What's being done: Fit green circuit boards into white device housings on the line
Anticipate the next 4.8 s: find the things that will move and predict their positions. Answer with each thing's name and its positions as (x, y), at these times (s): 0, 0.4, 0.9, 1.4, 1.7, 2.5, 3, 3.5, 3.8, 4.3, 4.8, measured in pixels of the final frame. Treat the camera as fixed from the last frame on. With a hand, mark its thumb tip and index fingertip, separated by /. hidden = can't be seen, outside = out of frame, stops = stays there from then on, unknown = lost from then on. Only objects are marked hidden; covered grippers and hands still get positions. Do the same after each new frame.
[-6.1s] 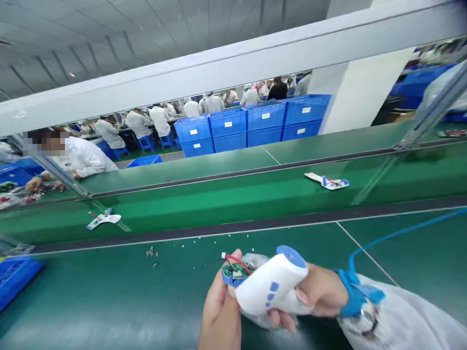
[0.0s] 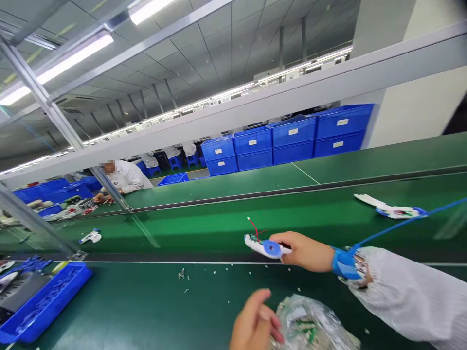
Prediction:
white device housing with green circuit board: (266, 248) outside outside outside outside outside outside outside outside outside outside
left hand: (268, 306)/(274, 293) (264, 317)/(286, 314) outside outside/(299, 348) outside/(301, 348) outside outside/(296, 348) outside/(300, 339) outside/(301, 339) outside/(295, 324) outside
right hand: (280, 258)/(273, 258) (333, 319)/(310, 327) unknown

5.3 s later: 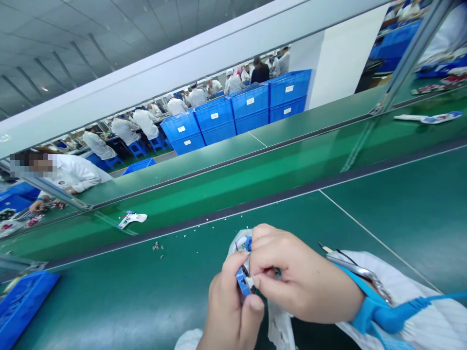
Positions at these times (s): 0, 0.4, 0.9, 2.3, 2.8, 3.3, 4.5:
white device housing with green circuit board: (264, 295) (261, 285) (247, 266) (425, 151) stops
white device housing with green circuit board: (133, 219) (133, 219) (133, 219) (169, 208) (198, 225) (240, 292) hidden
left hand: (258, 293)/(248, 254) (266, 276)/(244, 250) (241, 263)/(232, 246) (219, 245)/(221, 258) (198, 252)/(199, 228) unknown
right hand: (258, 273)/(280, 289) (265, 268)/(284, 282) (249, 257)/(261, 283) (174, 212)/(177, 208) (232, 263)/(224, 253) (283, 347)/(261, 333) (262, 337)/(264, 347)

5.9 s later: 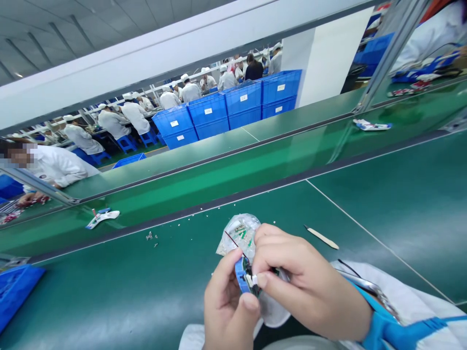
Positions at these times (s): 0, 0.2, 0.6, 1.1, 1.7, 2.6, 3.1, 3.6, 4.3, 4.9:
white device housing with green circuit board: (263, 295) (263, 294) (262, 294) (251, 287) (249, 269) (323, 122) stops
white device housing with green circuit board: (103, 218) (103, 218) (103, 218) (103, 218) (103, 218) (147, 201) (171, 201) (231, 212) (247, 213) (241, 233)
left hand: (252, 295)/(239, 252) (252, 295)/(241, 252) (266, 302)/(250, 256) (266, 286)/(232, 255) (245, 276)/(235, 259) (172, 195)/(166, 194) (176, 197)/(173, 197) (221, 237)/(218, 247) (249, 240)/(258, 240) (234, 241)/(226, 230)
right hand: (257, 268)/(272, 293) (259, 266)/(271, 291) (265, 268)/(273, 295) (254, 271)/(262, 295) (260, 278)/(258, 304) (273, 169)/(272, 175) (254, 194)/(256, 197) (226, 189)/(215, 210) (238, 197)/(238, 213) (239, 225)/(232, 217)

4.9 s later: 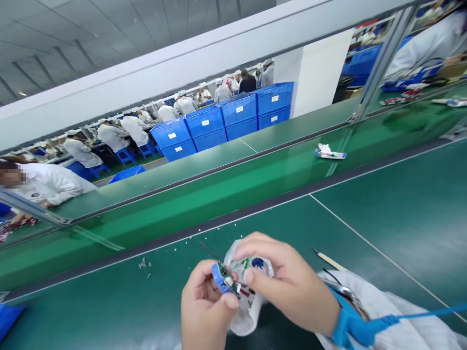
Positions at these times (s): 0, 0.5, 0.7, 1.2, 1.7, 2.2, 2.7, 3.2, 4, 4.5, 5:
white device housing with green circuit board: (244, 292) (252, 293) (249, 301) (233, 286) (233, 283) (239, 286) (248, 297) (249, 292) (241, 285) (243, 291) (243, 289)
left hand: (237, 296)/(227, 273) (235, 299)/(226, 280) (230, 290)/(221, 276) (221, 267)/(216, 264) (222, 266)/(210, 261) (231, 272)/(222, 261) (234, 286)/(228, 257) (242, 292)/(232, 259) (232, 276)/(218, 258) (235, 284)/(223, 260) (239, 285)/(225, 260)
right hand: (241, 269)/(233, 257) (247, 256)/(236, 256) (242, 295)/(233, 287) (240, 297)/(229, 296) (238, 286)/(225, 286) (238, 268)/(241, 287) (241, 270)/(254, 300) (247, 277)/(261, 300) (242, 271)/(246, 295) (243, 278)/(249, 304) (242, 272)/(241, 299)

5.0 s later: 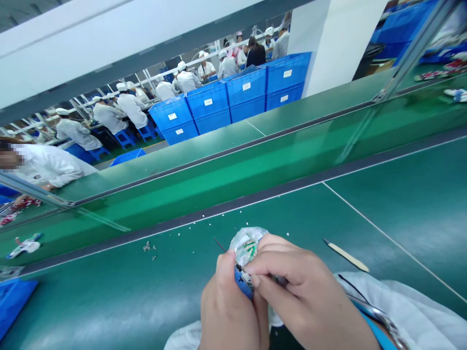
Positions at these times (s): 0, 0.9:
white device housing with green circuit board: (257, 288) (254, 277)
left hand: (249, 278)/(235, 252) (253, 268)/(238, 239)
right hand: (256, 269)/(255, 299) (256, 262)/(250, 280)

